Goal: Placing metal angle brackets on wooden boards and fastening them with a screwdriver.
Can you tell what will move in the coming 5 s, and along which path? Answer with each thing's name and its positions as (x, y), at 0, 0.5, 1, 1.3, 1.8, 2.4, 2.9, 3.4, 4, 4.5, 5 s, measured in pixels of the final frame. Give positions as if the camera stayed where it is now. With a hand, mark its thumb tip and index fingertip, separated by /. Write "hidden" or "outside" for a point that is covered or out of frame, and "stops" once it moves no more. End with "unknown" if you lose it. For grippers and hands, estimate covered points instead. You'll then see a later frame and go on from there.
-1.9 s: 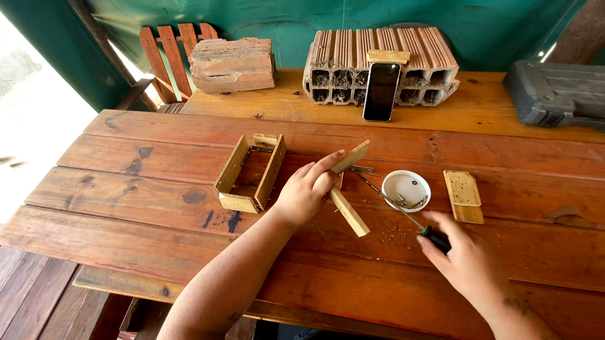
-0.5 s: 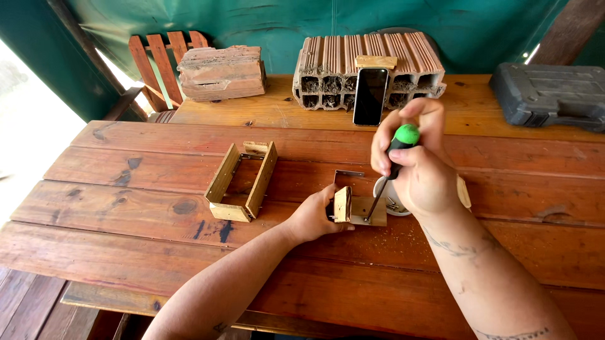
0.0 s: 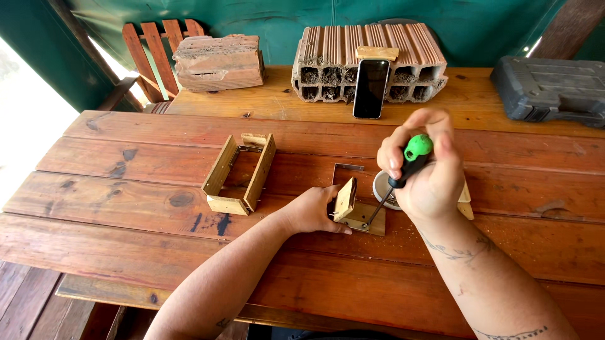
green and black screwdriver: (394, 185) (392, 185) (397, 180) (446, 170) (392, 239) (379, 238) (379, 238) (390, 242) (469, 198) (396, 205) (367, 199)
L-shaped wooden boards joined by a bracket: (354, 211) (351, 211) (352, 211) (322, 167) (350, 196) (355, 207) (353, 196) (349, 197) (371, 229) (370, 229) (366, 225)
small metal screw: (365, 226) (361, 225) (360, 226) (339, 172) (363, 202) (381, 198) (396, 194) hidden hidden hidden hidden
left hand: (349, 235)/(344, 197) (345, 235)/(344, 192) (345, 234)/(344, 190) (328, 186)/(319, 157) (350, 214)/(345, 180) (349, 224)/(350, 186) (352, 218)/(339, 185) (352, 225)/(333, 186) (361, 258)/(355, 218) (361, 261)/(357, 209) (359, 257)/(351, 208)
right hand: (441, 138)/(412, 126) (444, 132)/(416, 123) (469, 133)/(426, 126) (526, 134)/(505, 140) (416, 251)/(412, 239) (368, 208)/(374, 214) (403, 198)/(398, 188) (419, 245)/(401, 224) (515, 177)/(510, 154) (443, 172)/(422, 182) (403, 161)/(387, 157)

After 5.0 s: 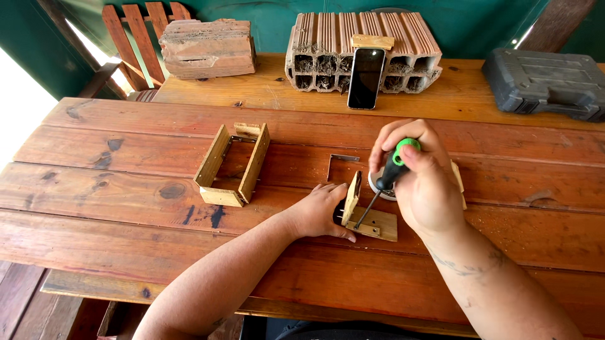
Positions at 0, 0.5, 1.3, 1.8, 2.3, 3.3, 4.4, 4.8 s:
green and black screwdriver: (382, 186) (366, 186) (380, 182) (380, 182) (377, 183) (375, 190) (363, 196) (361, 190)
right hand: (406, 151)/(389, 147) (378, 132)/(362, 149) (398, 145)/(390, 142) (409, 148)/(391, 140) (402, 148)/(384, 141) (430, 137)/(381, 160) (398, 136)/(358, 170) (384, 137)/(361, 150)

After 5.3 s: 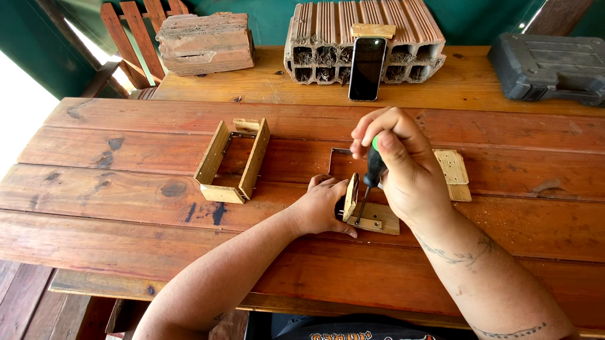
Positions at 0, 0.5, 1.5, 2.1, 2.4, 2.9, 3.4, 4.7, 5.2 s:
green and black screwdriver: (370, 183) (379, 187) (387, 191) (379, 187) (372, 185) (371, 182) (373, 185) (375, 181) (380, 184)
right hand: (384, 134)/(366, 145) (417, 151)/(385, 143) (412, 142)/(380, 191) (433, 149)/(369, 147) (403, 137)/(369, 147) (397, 134)/(369, 141) (401, 137)/(370, 151) (394, 140)/(381, 139) (395, 172)/(376, 151)

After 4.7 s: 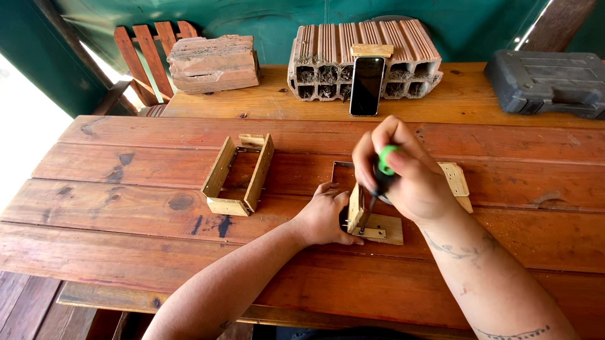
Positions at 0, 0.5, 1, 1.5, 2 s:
right hand: (393, 155)/(381, 154) (394, 186)/(376, 166) (407, 153)/(384, 141) (401, 168)/(380, 152) (419, 142)/(395, 132)

